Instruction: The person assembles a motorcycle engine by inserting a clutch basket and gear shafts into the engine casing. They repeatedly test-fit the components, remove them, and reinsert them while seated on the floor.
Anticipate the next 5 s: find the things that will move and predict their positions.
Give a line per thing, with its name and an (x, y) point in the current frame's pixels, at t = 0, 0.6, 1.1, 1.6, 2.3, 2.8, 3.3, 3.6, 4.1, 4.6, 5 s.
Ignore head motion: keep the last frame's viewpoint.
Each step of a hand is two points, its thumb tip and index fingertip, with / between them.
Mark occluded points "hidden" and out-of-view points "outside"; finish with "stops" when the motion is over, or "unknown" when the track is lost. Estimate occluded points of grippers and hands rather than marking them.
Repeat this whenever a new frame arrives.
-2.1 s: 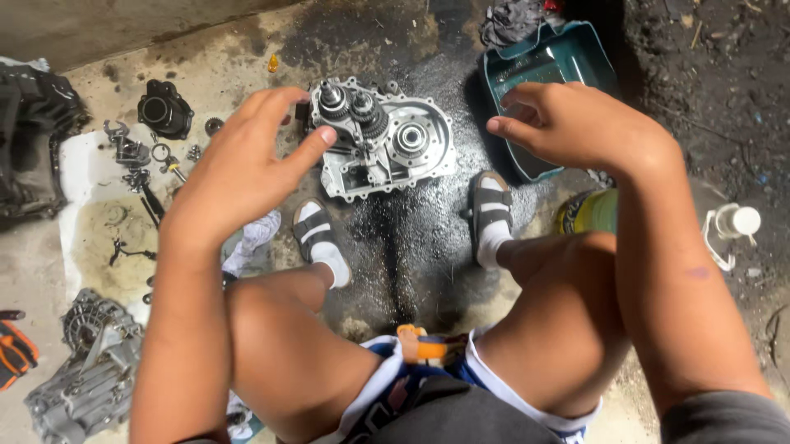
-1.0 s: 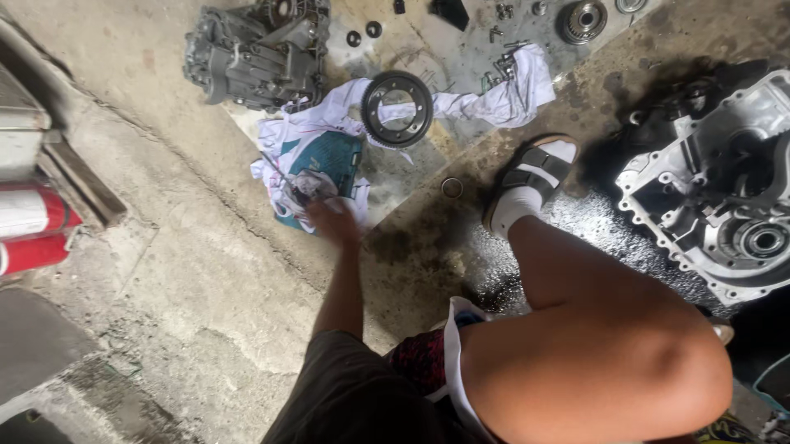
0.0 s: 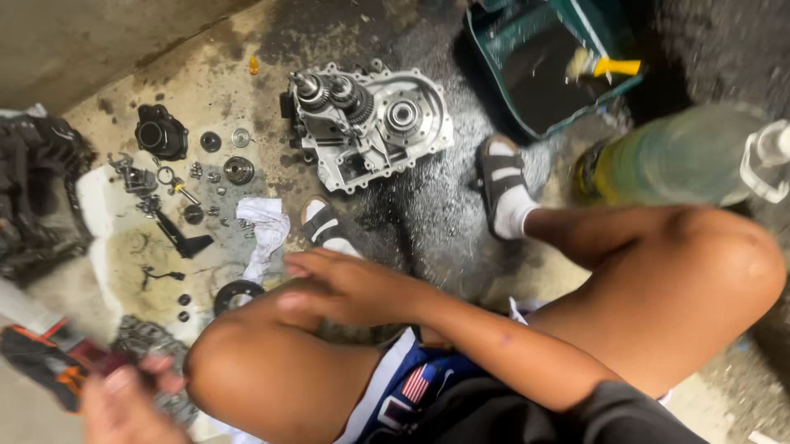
long screwdriver with dark red handle: (59, 333) (403, 196) (391, 191) (390, 194) (398, 186) (394, 187) (397, 185) (397, 182) (400, 172) (393, 190) (392, 192)
silver engine casing with gear shafts: (370, 126) (370, 126) (370, 126) (368, 131) (369, 130) (370, 129) (369, 134) (383, 108) stops
left hand: (125, 365)/(137, 358) (356, 171)/(347, 167) (348, 160)/(342, 174) (353, 145)/(354, 178) (354, 144)/(365, 174) (356, 142)/(358, 162) (364, 174)/(348, 197) (349, 95)/(325, 79) (334, 94)/(324, 107) (341, 101)/(322, 91) (333, 117)/(311, 105)
right hand: (296, 305)/(291, 263) (409, 210)/(420, 213) (407, 201)/(416, 202) (405, 203)/(412, 205) (416, 194)/(425, 192) (412, 195)/(420, 197) (412, 185)/(429, 193) (412, 188)/(426, 193) (418, 180)/(427, 182) (413, 196)/(424, 204) (411, 198)/(422, 203)

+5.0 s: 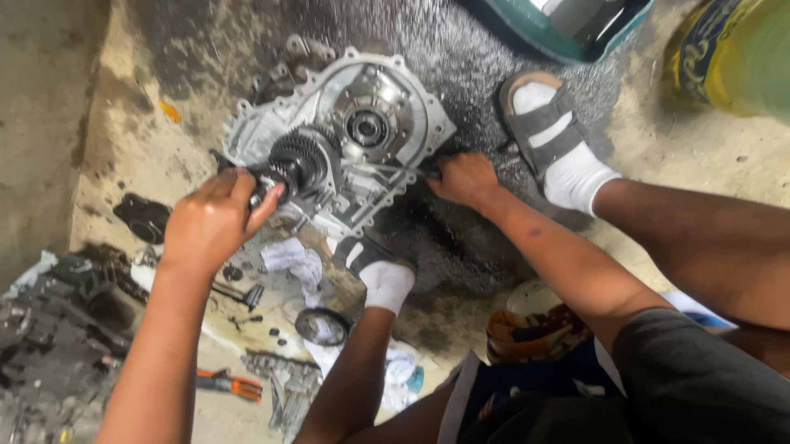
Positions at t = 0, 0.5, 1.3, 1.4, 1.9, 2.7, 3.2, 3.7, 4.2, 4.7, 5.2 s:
long screwdriver with dark red handle: (402, 169) (396, 170) (394, 169) (394, 171) (383, 184) (383, 174) (396, 168) (396, 167) (387, 170) (398, 166) (406, 168)
left hand: (278, 190)/(243, 191) (271, 190)/(239, 193) (253, 181)/(231, 195) (251, 183)/(229, 198) (224, 197)/(210, 205) (252, 184)/(226, 202) (260, 180)/(238, 194) (257, 180)/(236, 187) stops
right hand: (428, 180)/(443, 174) (422, 178)/(440, 173) (423, 189)/(438, 188) (424, 191)/(435, 190) (415, 202)/(425, 203) (411, 196)/(422, 196) (419, 178)/(432, 175) (416, 184)/(432, 173) (416, 183)/(430, 178) (424, 176)/(438, 174) (423, 181)/(441, 173)

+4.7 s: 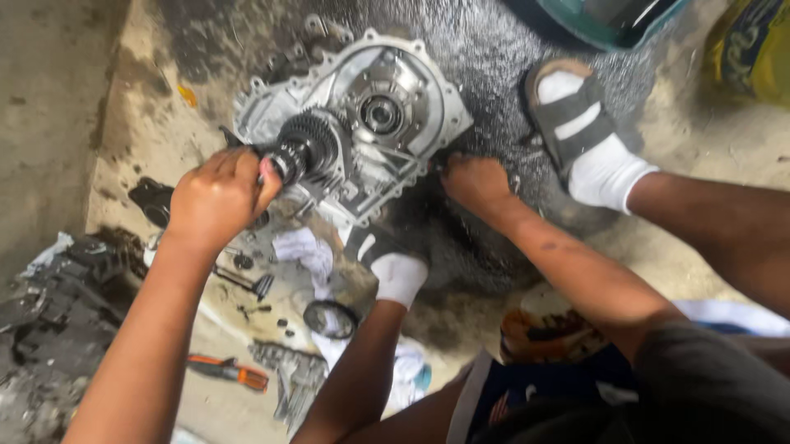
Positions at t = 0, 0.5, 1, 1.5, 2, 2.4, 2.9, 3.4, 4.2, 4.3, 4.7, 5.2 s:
long screwdriver with dark red handle: (413, 158) (424, 159) (434, 180) (438, 175) (442, 178) (444, 179) (448, 180) (445, 176) (465, 169) (466, 158) (318, 128) (349, 220)
silver engine casing with gear shafts: (351, 128) (351, 128) (353, 128) (354, 126) (356, 131) (354, 126) (353, 125) (355, 127) (363, 118) (356, 123) (330, 116) (330, 116)
left hand: (265, 161)/(245, 170) (266, 161)/(245, 175) (267, 150)/(247, 169) (270, 152)/(244, 171) (262, 156)/(245, 173) (284, 152)/(246, 172) (283, 148)/(256, 161) (283, 149)/(252, 169) (303, 137)/(268, 140) (306, 143)/(257, 119) (229, 326)/(234, 307) (397, 337)/(389, 337)
right hand: (439, 169)/(454, 167) (438, 175)/(457, 167) (437, 204)/(454, 200) (438, 198)/(445, 188) (444, 196)/(455, 190) (446, 196)/(455, 190) (434, 195)/(449, 190) (437, 189)/(450, 188) (442, 208)/(455, 204) (447, 212)/(463, 208) (314, 290)/(304, 272) (452, 156)/(450, 132)

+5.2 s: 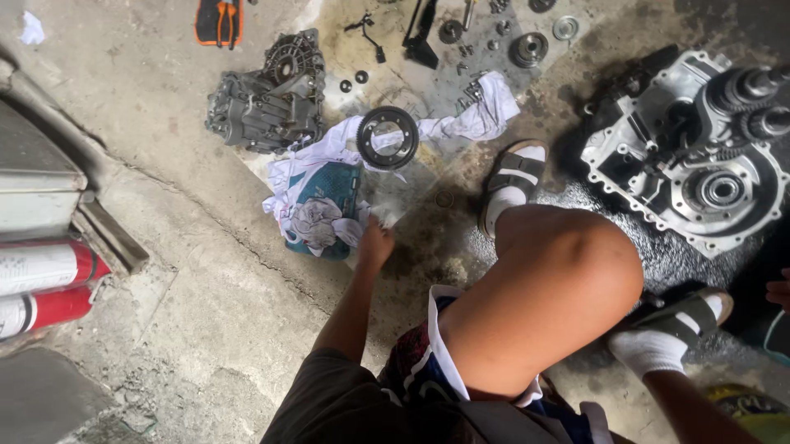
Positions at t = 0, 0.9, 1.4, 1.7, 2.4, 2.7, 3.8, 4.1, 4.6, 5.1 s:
long screwdriver with dark red handle: (524, 160) (377, 217) stops
small white rag: (481, 113) (481, 113) (490, 111) (479, 97) (326, 68) outside outside outside outside outside
left hand: (392, 223)/(379, 212) (418, 200)/(409, 182) (469, 126)/(460, 113) (436, 108)/(435, 107) (272, 14)/(291, 42) (693, 10)/(702, 13) outside outside outside outside
right hand: (729, 273)/(729, 264) (773, 337)/(770, 326) (705, 327)/(710, 315) (703, 316)/(710, 303) (769, 331)/(780, 316) outside outside outside outside outside

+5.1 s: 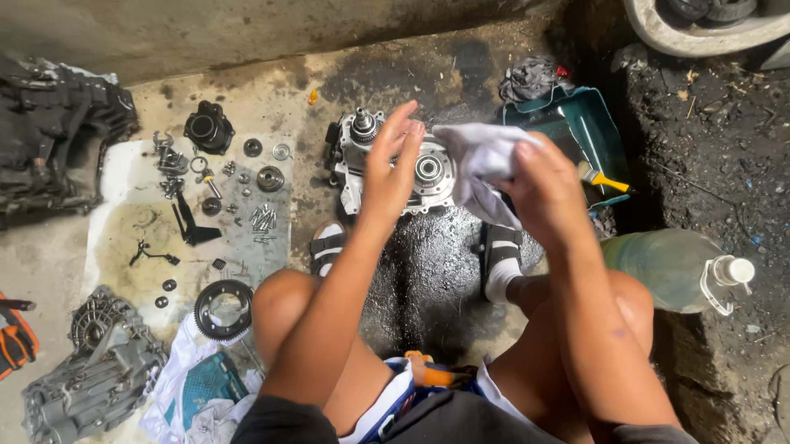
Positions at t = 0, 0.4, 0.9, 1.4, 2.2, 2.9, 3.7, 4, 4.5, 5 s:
small white rag: (486, 163) (499, 160) (470, 116) (442, 214) (441, 183) (449, 206) (408, 137) (338, 156) (375, 206) (335, 192)
left hand: (421, 133)/(416, 107) (504, 163)/(517, 150) (484, 118)/(486, 124) (431, 190)/(438, 146) (496, 238)/(488, 161) (457, 169)/(453, 119) (387, 141)/(399, 125) (315, 109)/(350, 111) (368, 181)/(386, 167) (351, 206)/(366, 191)
right hand: (523, 147)/(500, 140) (594, 132)/(516, 93) (548, 152)/(472, 105) (545, 140)/(468, 128) (457, 136)/(439, 160) (456, 130)/(448, 154) (447, 167)/(407, 131) (415, 246)/(379, 188) (420, 124)/(389, 99) (354, 205)/(339, 156)

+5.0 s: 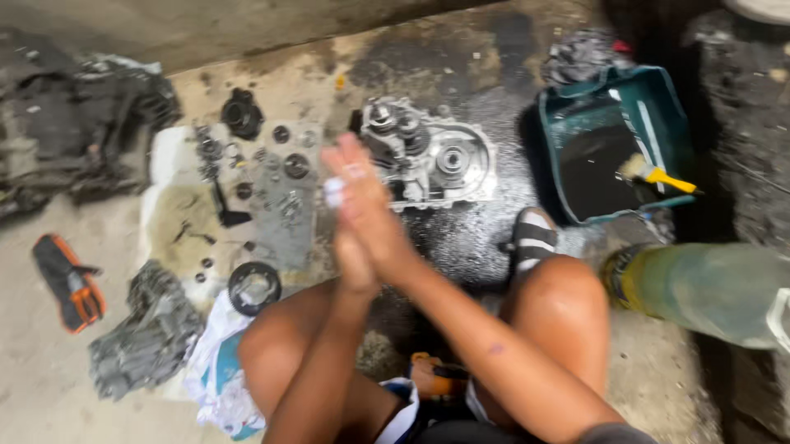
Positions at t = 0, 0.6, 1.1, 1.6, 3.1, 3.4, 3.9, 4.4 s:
small white rag: (336, 192) (573, 186) (519, 139) (603, 152) (536, 189) (534, 197) (436, 151) (512, 199)
left hand: (356, 205)/(375, 188) (549, 199)/(541, 152) (524, 141)/(512, 101) (588, 191)/(605, 167) (538, 224)/(544, 193) (534, 226)/(528, 208) (433, 121)/(446, 138) (515, 191)/(512, 188)
right hand: (346, 211)/(336, 156) (628, 112)/(557, 87) (536, 156)/(523, 182) (679, 116)/(641, 81) (593, 133)/(523, 110) (618, 121)/(525, 102) (458, 201)/(458, 152) (554, 153)/(481, 139)

